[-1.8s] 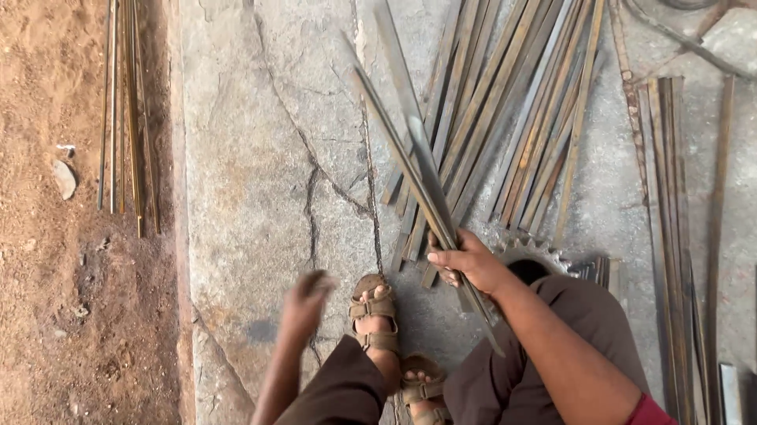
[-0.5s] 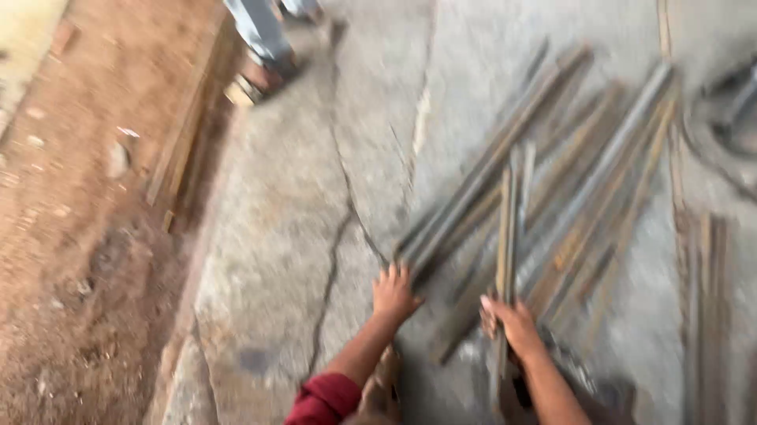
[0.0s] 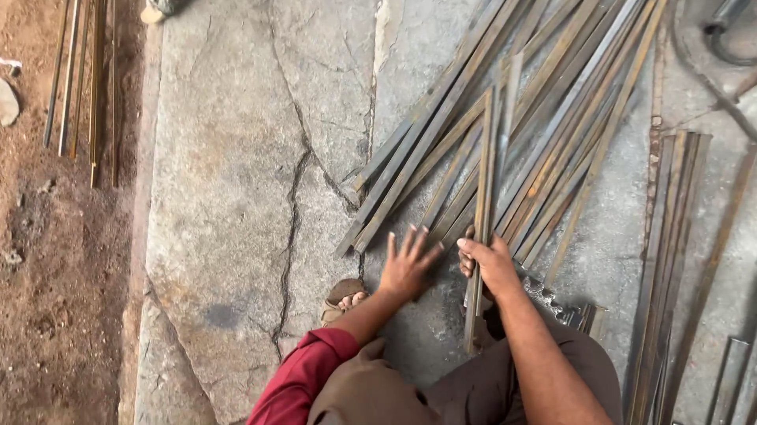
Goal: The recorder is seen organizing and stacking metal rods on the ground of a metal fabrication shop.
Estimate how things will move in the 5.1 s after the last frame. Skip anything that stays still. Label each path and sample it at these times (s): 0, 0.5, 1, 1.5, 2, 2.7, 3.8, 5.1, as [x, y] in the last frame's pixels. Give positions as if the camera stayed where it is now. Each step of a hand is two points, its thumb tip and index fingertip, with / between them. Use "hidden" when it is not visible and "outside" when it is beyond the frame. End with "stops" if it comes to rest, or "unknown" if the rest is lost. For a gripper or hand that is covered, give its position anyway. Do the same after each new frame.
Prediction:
bundle of short flat metal bars: [487, 207] [502, 210] [503, 205] [498, 242] [503, 368] outside [464, 214] [463, 239]
bundle of long flat metal bars: [526, 124] [500, 115] [498, 144] [498, 144] [498, 144] [498, 144] [488, 97] [514, 97]
left hand: [440, 292]/[439, 245] [392, 234]/[382, 197] [452, 232]/[442, 207] [490, 254]/[481, 231] [502, 302]/[496, 279] [525, 339]/[498, 304] [393, 227]/[376, 204] [395, 225]/[389, 211]
right hand: [461, 244]/[467, 237] [461, 241]/[469, 239] [441, 251]/[446, 250] [440, 243]/[438, 240] [454, 258]/[435, 240] [491, 271]/[458, 247] [450, 224]/[462, 228] [435, 246]/[444, 236]

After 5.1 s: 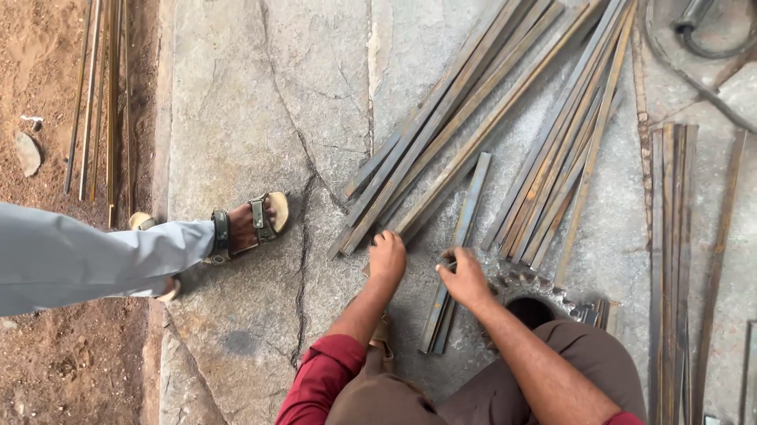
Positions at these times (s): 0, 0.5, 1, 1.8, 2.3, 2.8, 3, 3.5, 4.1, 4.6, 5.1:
bundle of long flat metal bars: [497, 122] [498, 125] [499, 127] [461, 157] [347, 257] [183, 311] [234, 260] [255, 197] [295, 167] [321, 173] [350, 177]
left hand: [398, 250]/[391, 237] [402, 255]/[388, 237] [416, 250]/[399, 233] [378, 284]/[358, 275] [224, 390]/[196, 378] unknown
right hand: [438, 267]/[446, 257] [435, 266]/[441, 257] [439, 266]/[445, 256] [442, 261]/[443, 223] [359, 231]/[359, 231] [306, 266]/[312, 238] [313, 280]/[311, 225] [331, 241]/[333, 211] [374, 237]/[374, 216] [389, 247]/[388, 228] [381, 250]/[382, 213]

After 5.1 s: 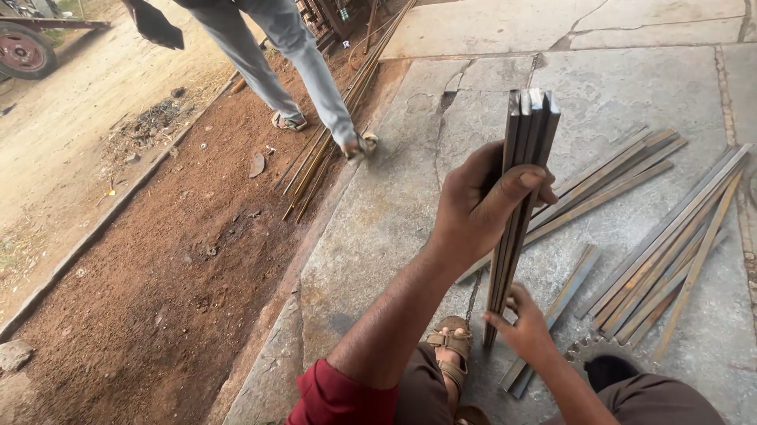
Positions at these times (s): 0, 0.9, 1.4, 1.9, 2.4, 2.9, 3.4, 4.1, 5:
bundle of long flat metal bars: [516, 224] [506, 200] [515, 211] [509, 209] [492, 214] [496, 217] [490, 200] [411, 195] [429, 194]
left hand: [532, 174]/[533, 165] [519, 146]/[517, 132] [533, 155]/[535, 141] [507, 152]/[532, 140] [483, 144]/[514, 147] [502, 150]/[512, 142] [502, 154]/[516, 160] [426, 130]/[418, 146] [412, 138]/[432, 122]
right hand: [482, 315]/[491, 287] [506, 280]/[494, 263] [522, 268]/[515, 261] [521, 256]/[509, 257] [491, 263]/[489, 242] [507, 265]/[495, 250] [524, 276]/[522, 273] [540, 289]/[542, 286] [421, 248]/[431, 230]

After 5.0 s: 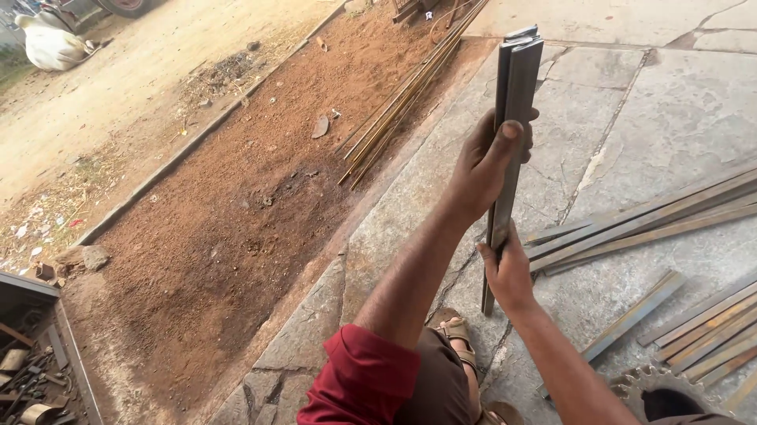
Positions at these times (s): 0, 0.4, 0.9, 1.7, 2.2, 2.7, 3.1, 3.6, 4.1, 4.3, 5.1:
left hand: [509, 126]/[529, 113] [546, 124]/[528, 110] [495, 115]/[510, 117] [502, 120]/[505, 108] [490, 113]/[472, 113] [477, 106]/[491, 98] [467, 100]/[488, 105] [528, 125]/[508, 115] [501, 131]/[507, 125] [514, 127]/[519, 126] [508, 129]/[517, 127]
right hand: [479, 242]/[493, 227] [481, 245]/[514, 218] [478, 246]/[496, 232] [482, 250]/[493, 243] [492, 247]/[505, 240] [493, 251]/[505, 241] [492, 252]/[500, 243] [488, 253]/[496, 237] [484, 254]/[499, 228] [485, 257]/[507, 225] [483, 244]/[506, 218]

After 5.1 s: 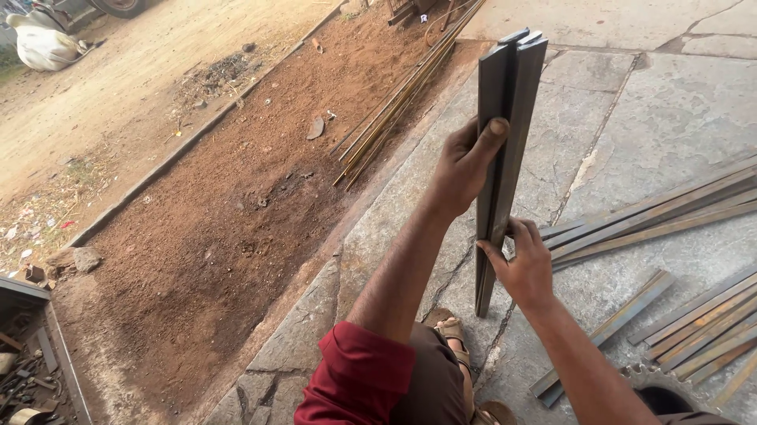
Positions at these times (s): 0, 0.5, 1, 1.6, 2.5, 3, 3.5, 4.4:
bundle of long flat metal bars: [497, 189] [504, 185] [510, 185] [506, 191] [535, 197] [547, 205] [516, 196] [493, 196]
left hand: [508, 128]/[516, 126] [510, 121]/[515, 116] [516, 127]/[519, 135] [518, 132]/[538, 129] [479, 135]/[492, 136] [448, 111]/[462, 115] [493, 121]/[504, 119] [488, 122]/[517, 116]
right hand: [482, 243]/[505, 217] [503, 234]/[515, 219] [491, 235]/[503, 213] [487, 239]/[512, 222] [498, 232]/[517, 218] [499, 239]/[515, 231] [478, 248]/[494, 231] [470, 275]/[479, 255]

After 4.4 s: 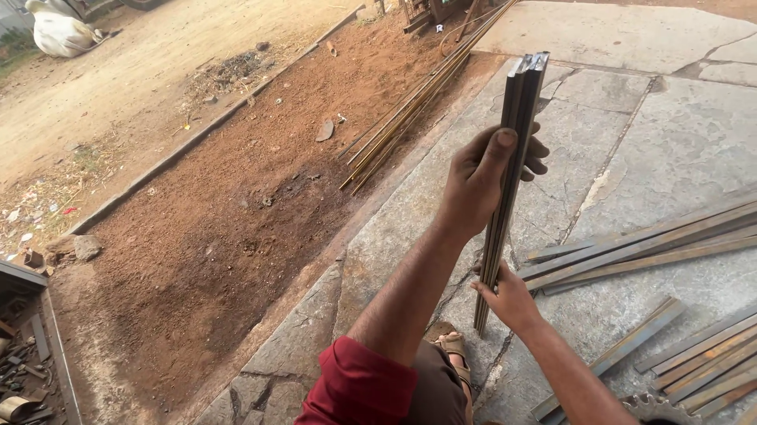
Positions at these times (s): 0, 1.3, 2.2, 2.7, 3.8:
bundle of long flat metal bars: [503, 207] [498, 211] [492, 215] [461, 190] [431, 184]
bunch of long gray metal bars: [645, 246] [645, 246] [645, 246] [645, 246] [589, 247]
left hand: [504, 134]/[533, 129] [523, 134]/[514, 129] [539, 151]/[523, 151] [488, 144]/[484, 123] [436, 185]/[421, 158]
right hand: [474, 283]/[484, 263] [484, 257]/[501, 235] [481, 288]/[490, 259] [514, 387]/[515, 360] [516, 307]/[511, 303]

